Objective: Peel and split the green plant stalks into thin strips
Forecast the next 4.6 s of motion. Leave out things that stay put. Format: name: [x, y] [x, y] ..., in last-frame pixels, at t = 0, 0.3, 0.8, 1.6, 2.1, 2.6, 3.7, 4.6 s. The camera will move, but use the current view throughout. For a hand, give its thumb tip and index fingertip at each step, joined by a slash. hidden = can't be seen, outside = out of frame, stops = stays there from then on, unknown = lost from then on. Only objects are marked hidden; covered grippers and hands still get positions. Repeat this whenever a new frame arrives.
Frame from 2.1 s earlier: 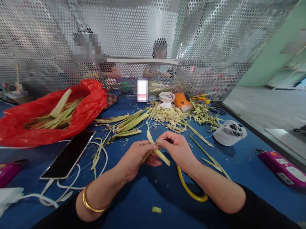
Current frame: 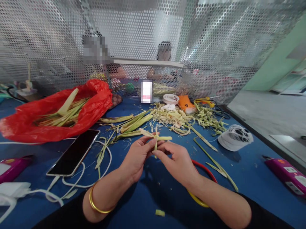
pale green cross-shaped stalk piece: [156, 138] [156, 138] [155, 137] [164, 158] [165, 161] [154, 141] [155, 140] [153, 139]
left hand: [159, 139]/[159, 135] [161, 141]/[159, 135] [157, 137]/[159, 135] [170, 153]/[168, 162] [171, 159]/[166, 170] [158, 136]/[157, 143] [150, 132]/[151, 135] [158, 138]/[159, 138]
right hand: [156, 150]/[156, 156] [158, 150]/[161, 159] [167, 139]/[167, 138] [161, 144]/[167, 150] [161, 143]/[166, 151] [169, 131]/[168, 137] [163, 141]/[166, 146] [165, 138]/[161, 138]

